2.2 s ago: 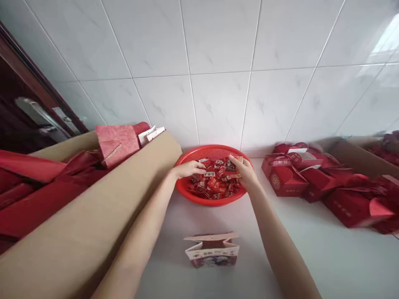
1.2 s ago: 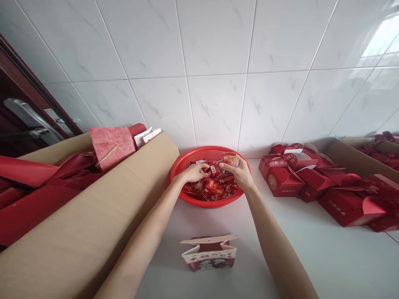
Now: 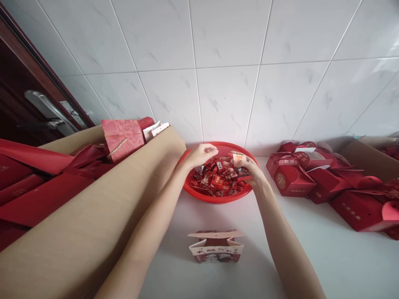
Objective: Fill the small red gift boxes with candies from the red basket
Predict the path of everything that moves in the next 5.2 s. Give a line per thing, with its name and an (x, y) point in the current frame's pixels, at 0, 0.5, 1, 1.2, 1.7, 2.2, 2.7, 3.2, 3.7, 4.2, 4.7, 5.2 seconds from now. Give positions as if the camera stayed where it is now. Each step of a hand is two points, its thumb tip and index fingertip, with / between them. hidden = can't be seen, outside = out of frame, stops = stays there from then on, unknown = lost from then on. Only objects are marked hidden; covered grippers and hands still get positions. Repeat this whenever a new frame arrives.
bride-and-groom gift box: (216, 248) (216, 248) (216, 248) (216, 248) (216, 248) (216, 248) (216, 248) (216, 248) (216, 248) (219, 241) (221, 219) (224, 217)
orange and white candy packet: (239, 159) (240, 159) (241, 157) (240, 156) (238, 156) (237, 156) (240, 157) (238, 159) (241, 157) (264, 162) (259, 175) (255, 178)
red and white snack packet: hidden hidden hidden hidden hidden hidden (210, 170) (217, 161) (223, 161) (237, 170) (229, 182) (228, 186)
dark red wrapped candy: (242, 172) (238, 170) (239, 170) (239, 169) (240, 169) (239, 170) (239, 169) (238, 173) (243, 177) (262, 192) (264, 200) hidden
left hand: (216, 152)/(217, 154) (213, 177)/(208, 180) (197, 180)/(203, 179) (196, 185)/(202, 180) (199, 175)/(201, 169) (209, 193)/(207, 186) (214, 171)/(207, 169) (214, 164)/(216, 160) (208, 179)/(213, 175) (211, 226)/(215, 232) (221, 198)/(225, 198) (216, 207)/(228, 195)
right hand: (234, 164)/(231, 155) (231, 161)/(232, 159) (231, 156)/(231, 160) (232, 153)/(233, 160) (235, 151)/(235, 160) (235, 150)/(233, 161) (232, 153)/(231, 161) (226, 163)/(228, 157) (228, 162)/(233, 154) (242, 174)/(249, 160) (236, 189)/(239, 173) (236, 187)/(235, 176)

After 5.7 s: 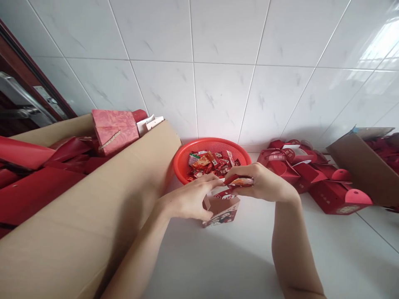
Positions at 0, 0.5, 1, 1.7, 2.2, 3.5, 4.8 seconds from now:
bride-and-groom gift box: (221, 209) (220, 211) (221, 212) (222, 214) (221, 210) (228, 218) (227, 217)
orange and white candy packet: (242, 182) (230, 181) (231, 157) (248, 157) (242, 175) (237, 191) (238, 182)
dark red wrapped candy: hidden hidden (227, 179) (224, 169) (225, 188) hidden hidden
left hand: (212, 216)/(226, 186) (210, 212)/(227, 188) (226, 200)/(226, 187) (225, 183)/(218, 184) (219, 203)/(220, 195) (217, 227)/(229, 202) (220, 224)/(228, 199)
right hand: (232, 190)/(225, 187) (224, 186)/(218, 185) (214, 156)/(222, 159) (229, 165)/(237, 159) (227, 184)/(227, 178) (223, 198)/(224, 193) (228, 186)/(224, 187)

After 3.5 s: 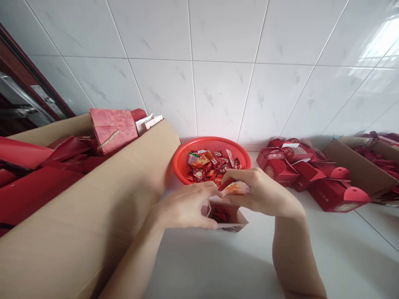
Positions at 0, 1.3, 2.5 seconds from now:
orange and white candy packet: (236, 189) (237, 181) (221, 217)
left hand: (216, 226)/(228, 200) (219, 222)/(227, 197) (229, 230)/(223, 214)
right hand: (222, 196)/(223, 192) (227, 184)/(223, 186) (225, 215)/(231, 228)

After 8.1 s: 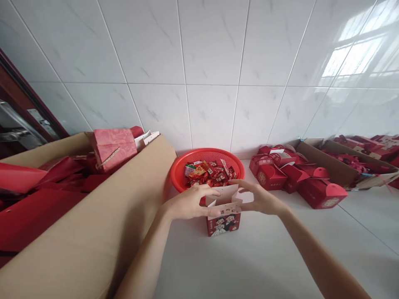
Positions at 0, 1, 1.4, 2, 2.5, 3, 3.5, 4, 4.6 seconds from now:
left hand: (219, 211)/(222, 196) (214, 195)/(221, 183) (216, 195)/(221, 186) (215, 193)/(219, 193) (215, 192)/(218, 194) (219, 201)/(223, 196) (217, 199)/(222, 197) (216, 201)/(212, 207) (217, 206)/(215, 208)
right hand: (235, 205)/(228, 181) (236, 192)/(235, 200) (237, 193)/(232, 194) (238, 195)/(230, 194) (235, 198)/(231, 195) (234, 199)/(231, 198) (232, 199)/(226, 200) (230, 201)/(231, 210) (238, 206)/(236, 213)

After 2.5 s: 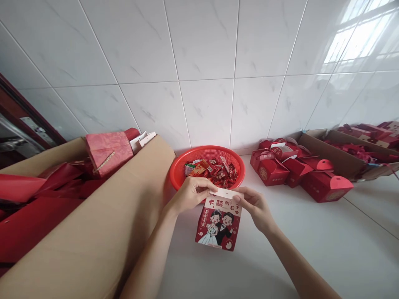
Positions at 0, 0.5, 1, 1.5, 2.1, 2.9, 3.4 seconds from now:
bride-and-groom gift box: (219, 220) (226, 217) (224, 216) (222, 216) (227, 221) (352, 209) (344, 192)
left hand: (214, 191)/(217, 194) (218, 200)/(223, 194) (217, 199)/(222, 196) (216, 201)/(212, 206) (216, 206)/(215, 207) (218, 191)/(219, 189) (218, 191)/(218, 189)
right hand: (235, 196)/(231, 194) (234, 198)/(231, 196) (231, 198)/(226, 199) (230, 200)/(232, 208) (238, 205)/(236, 211) (333, 181)/(332, 190) (341, 180)/(341, 184)

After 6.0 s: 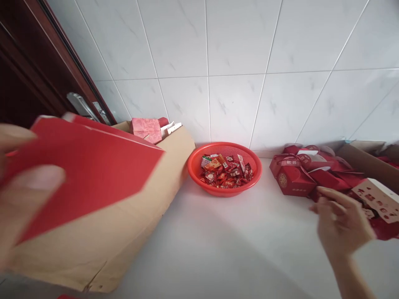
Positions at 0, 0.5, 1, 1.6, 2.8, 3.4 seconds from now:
plain red gift box: hidden (208, 220) (223, 229) (214, 221) (214, 232) (214, 232)
right hand: (319, 197)/(320, 192) (229, 259)/(229, 227) (228, 208)/(221, 204) (225, 188)/(229, 208) (232, 181)/(230, 177) (237, 164)/(237, 165)

